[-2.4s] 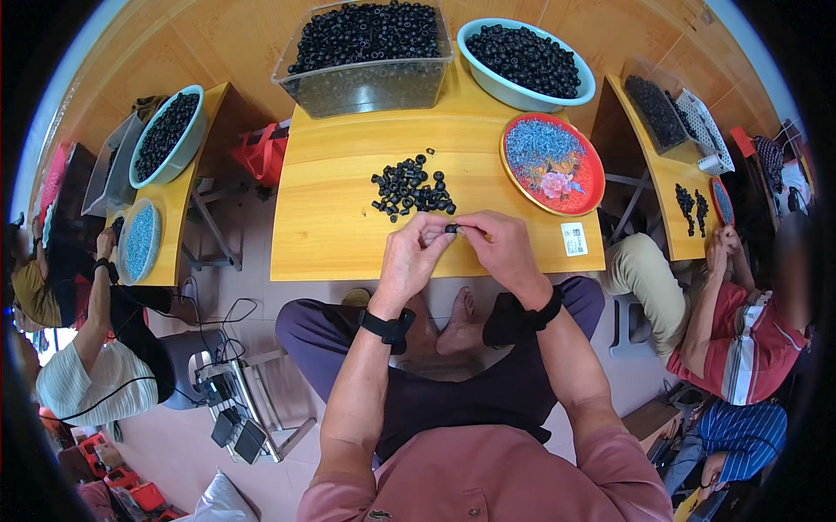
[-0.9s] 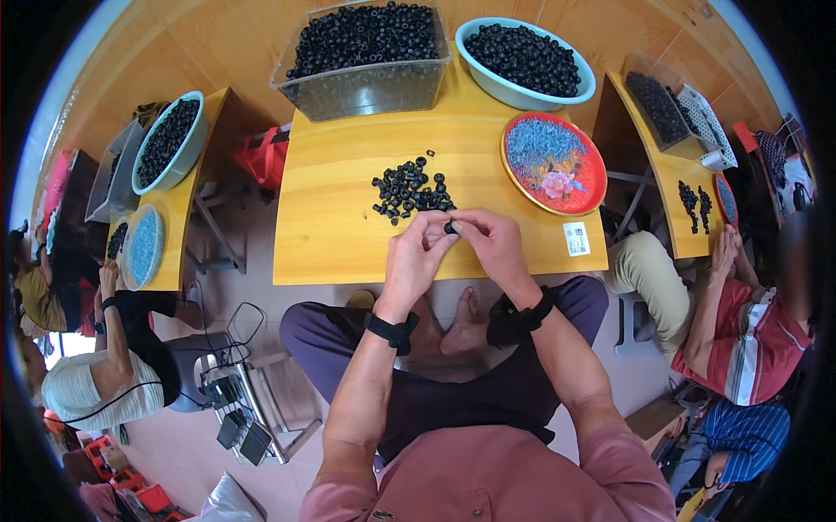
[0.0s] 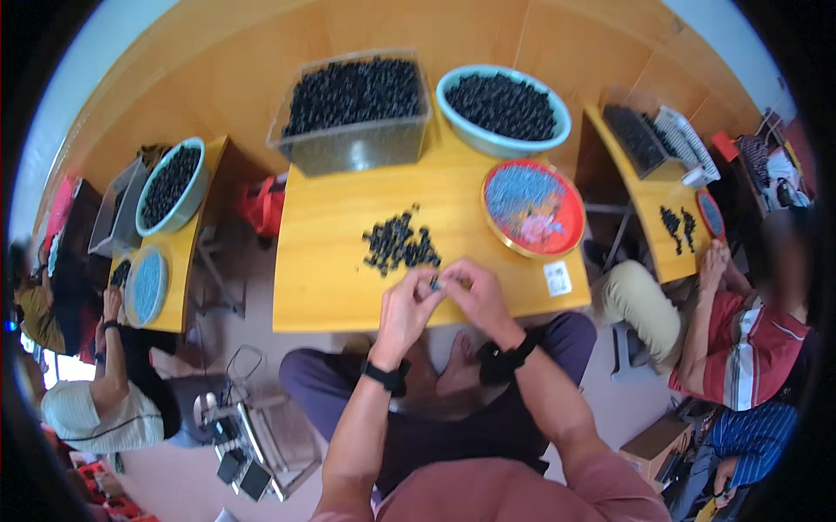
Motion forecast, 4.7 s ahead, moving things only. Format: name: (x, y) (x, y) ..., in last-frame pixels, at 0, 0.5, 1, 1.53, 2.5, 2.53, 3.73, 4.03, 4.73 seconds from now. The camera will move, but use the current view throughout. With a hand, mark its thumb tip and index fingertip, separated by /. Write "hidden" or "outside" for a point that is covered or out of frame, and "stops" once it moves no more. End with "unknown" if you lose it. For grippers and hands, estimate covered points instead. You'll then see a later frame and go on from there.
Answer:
small black plastic ring: hidden hidden hidden hidden (436, 261) (435, 263) (416, 281) (424, 284) (426, 283)
left hand: (442, 291)/(434, 274) (435, 292)/(426, 282) (433, 285)/(422, 263) (412, 285)/(412, 281) (390, 303)/(385, 296) (395, 302)/(390, 294) (418, 288)/(417, 275) (422, 290)/(423, 279) (424, 290)/(423, 279)
right hand: (442, 281)/(444, 280) (435, 285)/(438, 282) (439, 275)/(435, 266) (513, 161)/(516, 141) (438, 268)/(447, 257) (437, 272)/(444, 261) (436, 287)/(435, 283) (516, 237)/(514, 237) (526, 221)/(526, 218)

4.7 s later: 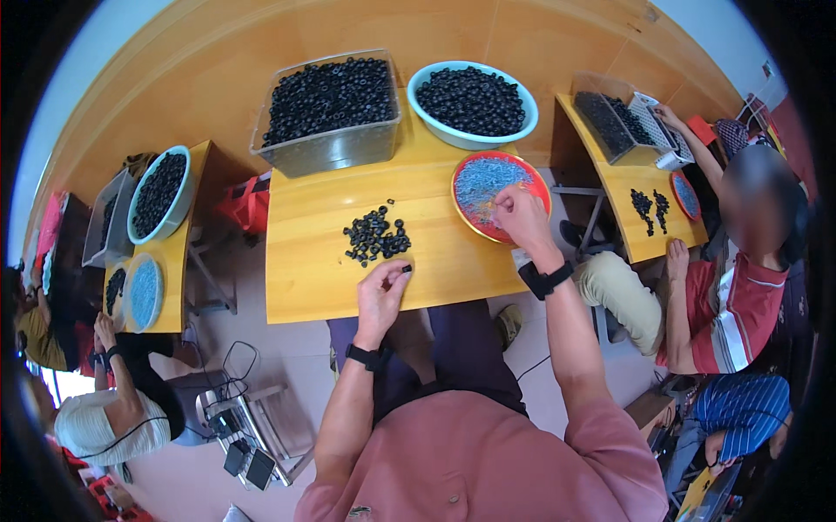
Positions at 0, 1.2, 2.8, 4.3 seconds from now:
right hand: (498, 208)/(498, 205) (419, 260)/(421, 256) (420, 241)/(417, 236) (421, 266)/(416, 259)

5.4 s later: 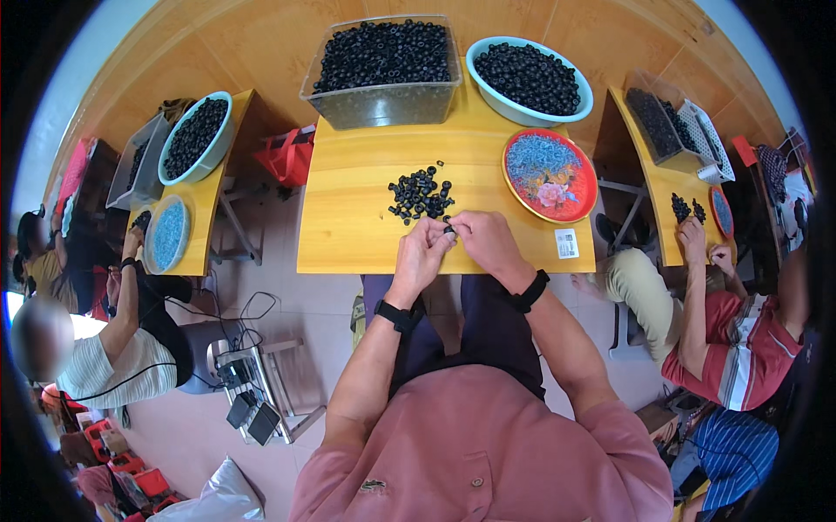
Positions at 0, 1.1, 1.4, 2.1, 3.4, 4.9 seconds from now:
left hand: (450, 234)/(446, 232) (458, 240)/(447, 224) (458, 238)/(449, 224) (453, 240)/(445, 229) (459, 248)/(447, 257) (451, 243)/(447, 234)
right hand: (457, 223)/(454, 223) (458, 232)/(456, 229) (459, 231)/(458, 228) (452, 235)/(450, 232) (468, 202)/(466, 197) (552, 191)/(550, 187)

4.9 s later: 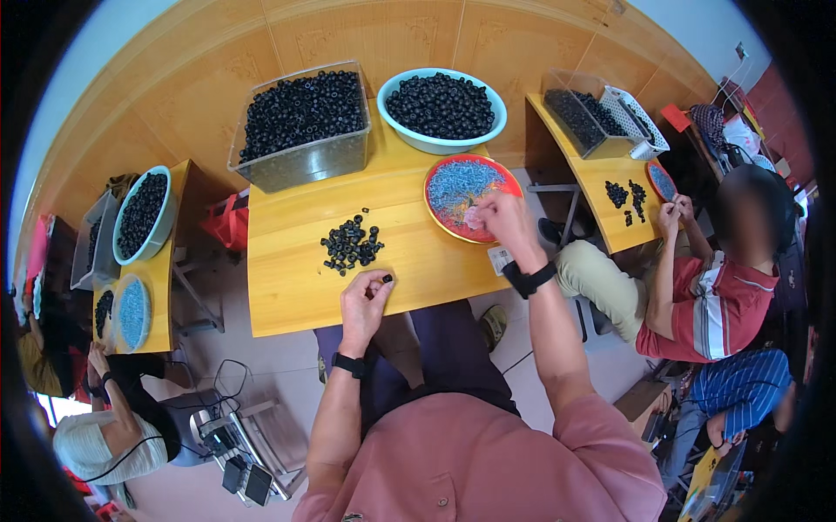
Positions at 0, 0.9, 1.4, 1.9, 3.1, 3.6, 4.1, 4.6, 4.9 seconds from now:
tiny blue pin: hidden hidden hidden hidden (385, 279) (394, 267) (402, 273) hidden hidden
right hand: (479, 212)/(477, 209) (481, 210)/(482, 212) (487, 206)/(483, 205) (471, 205)/(468, 206) (388, 279)/(388, 271) (397, 265)/(398, 260) stops

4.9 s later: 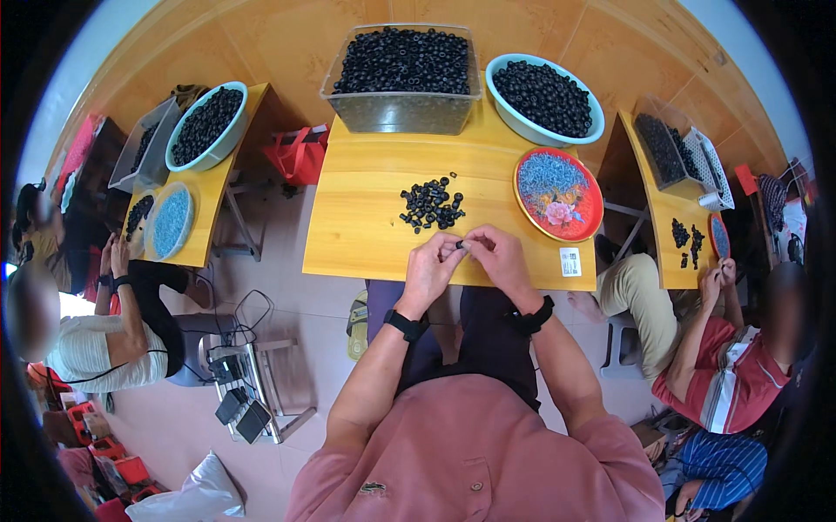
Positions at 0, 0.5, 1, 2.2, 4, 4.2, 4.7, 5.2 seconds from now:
right hand: (470, 240)/(471, 237) (471, 214)/(470, 211) (477, 222)/(475, 217) (468, 240)/(465, 235) (466, 242)/(466, 236) (468, 237)/(469, 232) (468, 244)/(469, 240) (460, 249)/(460, 245)

